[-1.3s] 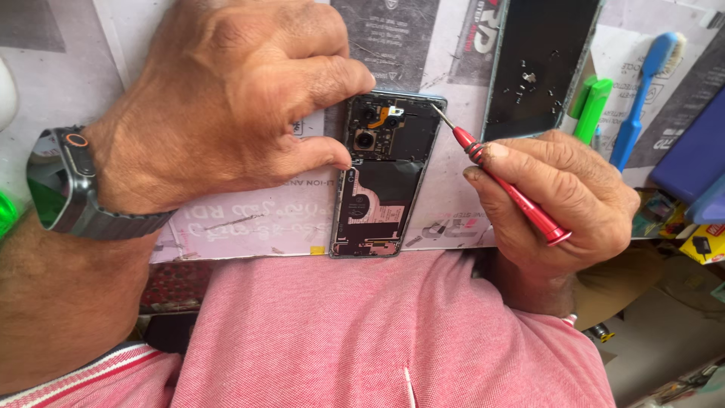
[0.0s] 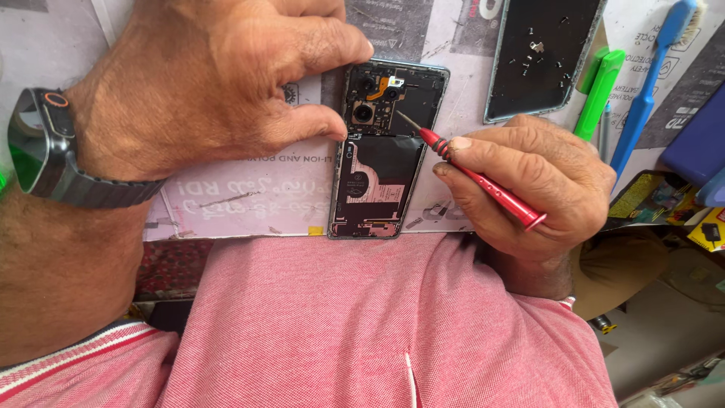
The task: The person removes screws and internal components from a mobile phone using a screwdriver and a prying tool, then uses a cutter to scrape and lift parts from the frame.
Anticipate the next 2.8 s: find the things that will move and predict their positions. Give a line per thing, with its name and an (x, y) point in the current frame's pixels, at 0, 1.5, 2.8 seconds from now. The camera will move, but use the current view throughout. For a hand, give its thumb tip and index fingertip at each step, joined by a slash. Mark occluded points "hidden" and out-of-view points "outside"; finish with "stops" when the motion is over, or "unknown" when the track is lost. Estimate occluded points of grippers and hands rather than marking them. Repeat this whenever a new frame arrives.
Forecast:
red precision screwdriver: (472, 172) (503, 205) (511, 108)
green utility cutter: (598, 96) (598, 96) (609, 79)
left hand: (337, 134)/(356, 50) (331, 130)/(349, 47) (340, 114)/(355, 28)
right hand: (439, 158)/(462, 136) (472, 179)/(484, 167) (586, 117)/(623, 96)

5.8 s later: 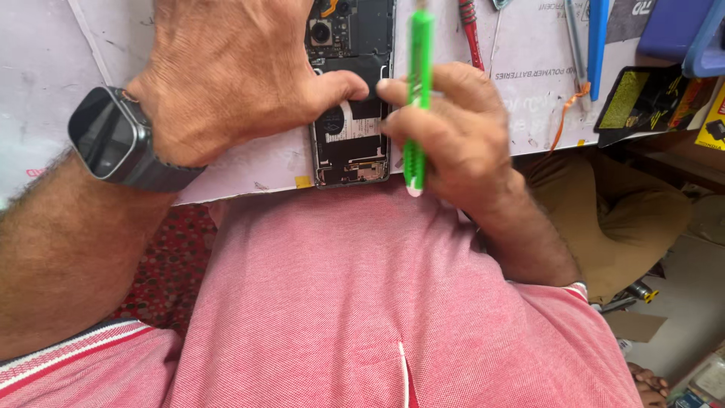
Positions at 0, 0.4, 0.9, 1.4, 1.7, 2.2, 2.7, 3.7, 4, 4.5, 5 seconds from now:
green utility cutter: (418, 91) (391, 138) (460, 124) (455, 134) (455, 134) (455, 125) (476, 110) (487, 92) (486, 89) (472, 119) (464, 117)
right hand: (391, 131)/(397, 120) (377, 179)/(383, 158) (449, 120)/(463, 95) (437, 116)/(449, 98) (439, 115)/(448, 95) (441, 108)/(448, 88) (459, 104)/(467, 79) (493, 83)/(480, 70) (495, 75)/(477, 69) (460, 107)/(464, 87) (451, 108)/(461, 84)

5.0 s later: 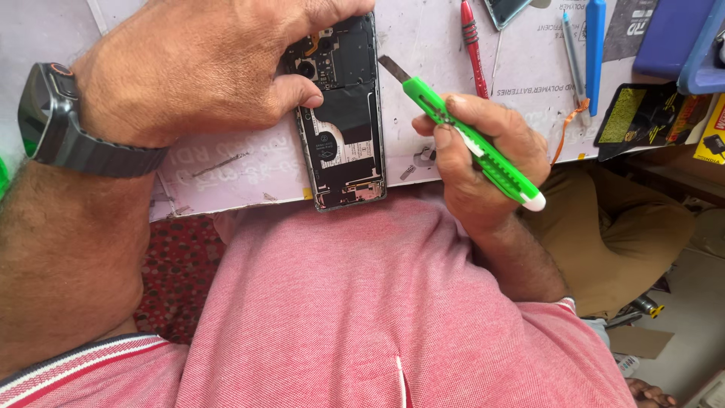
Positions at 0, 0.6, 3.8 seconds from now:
green utility cutter: (461, 134) (474, 114) (386, 173)
left hand: (315, 102)/(362, 7) (319, 106)/(369, 6) (312, 75)/(369, 29)
right hand: (448, 125)/(458, 102) (466, 106)/(465, 87) (377, 174)/(364, 171)

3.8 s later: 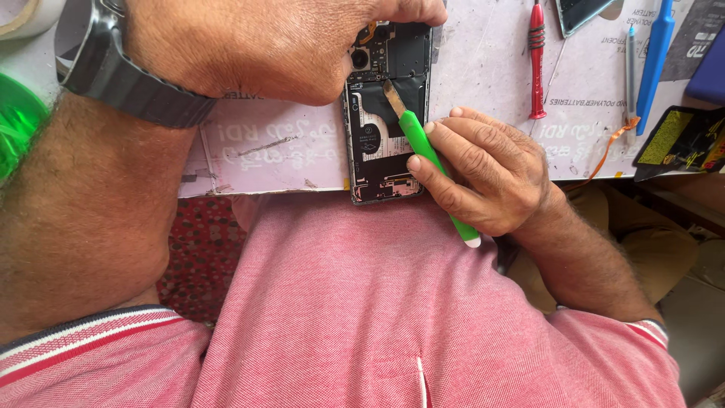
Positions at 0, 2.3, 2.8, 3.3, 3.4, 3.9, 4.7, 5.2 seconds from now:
green utility cutter: (431, 162) (399, 181) (404, 158) (414, 148) (417, 146) (422, 136) (446, 122) (444, 125)
right hand: (418, 163)/(411, 158) (407, 194)/(409, 171) (407, 179)/(412, 166) (419, 173)/(427, 161) (421, 174)/(429, 161) (423, 172)/(435, 155) (439, 160)/(460, 146) (436, 161)/(457, 148)

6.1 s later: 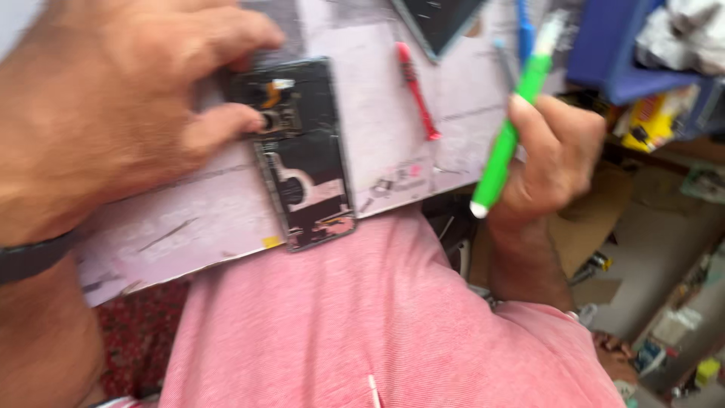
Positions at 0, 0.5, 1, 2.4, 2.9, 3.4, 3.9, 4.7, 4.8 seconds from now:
red precision screwdriver: (413, 84) (413, 84) (453, 123) (345, 128) (344, 128) (303, 153) (292, 147) (296, 135) (297, 133)
green utility cutter: (517, 118) (458, 78) stops
left hand: (249, 120)/(264, 43) (258, 100)/(275, 45) (272, 107)/(283, 60) (279, 114)/(272, 70) (278, 113)/(276, 71) (282, 116)/(281, 68) stops
right hand: (495, 116)/(514, 100) (434, 113)/(456, 91) (468, 146)/(476, 125) (363, 128)/(435, 113) (363, 129)/(433, 115) (340, 181)/(376, 156) (334, 162)/(359, 147) (347, 141)/(354, 135) (344, 140)/(354, 134)

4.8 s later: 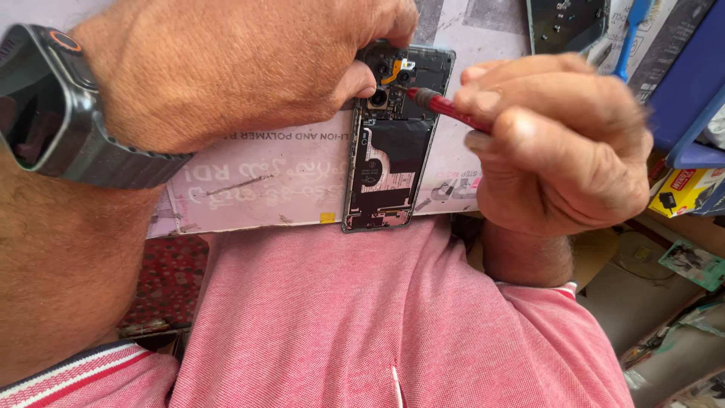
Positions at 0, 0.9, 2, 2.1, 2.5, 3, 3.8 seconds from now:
red precision screwdriver: (453, 110) (450, 115) (466, 113) (469, 112) (465, 110) (455, 100) (466, 102)
left hand: (377, 89)/(392, 40) (368, 79)/(395, 34) (367, 75)/(390, 34) (371, 75)/(395, 31) (377, 72)/(396, 30) (372, 72)/(395, 33) (370, 73)/(392, 32)
right hand: (463, 129)/(502, 124) (470, 126)/(502, 120) (452, 144)/(519, 125) (461, 138)/(522, 121) (474, 121)/(505, 121) (464, 119)/(508, 115) (452, 119)/(511, 102)

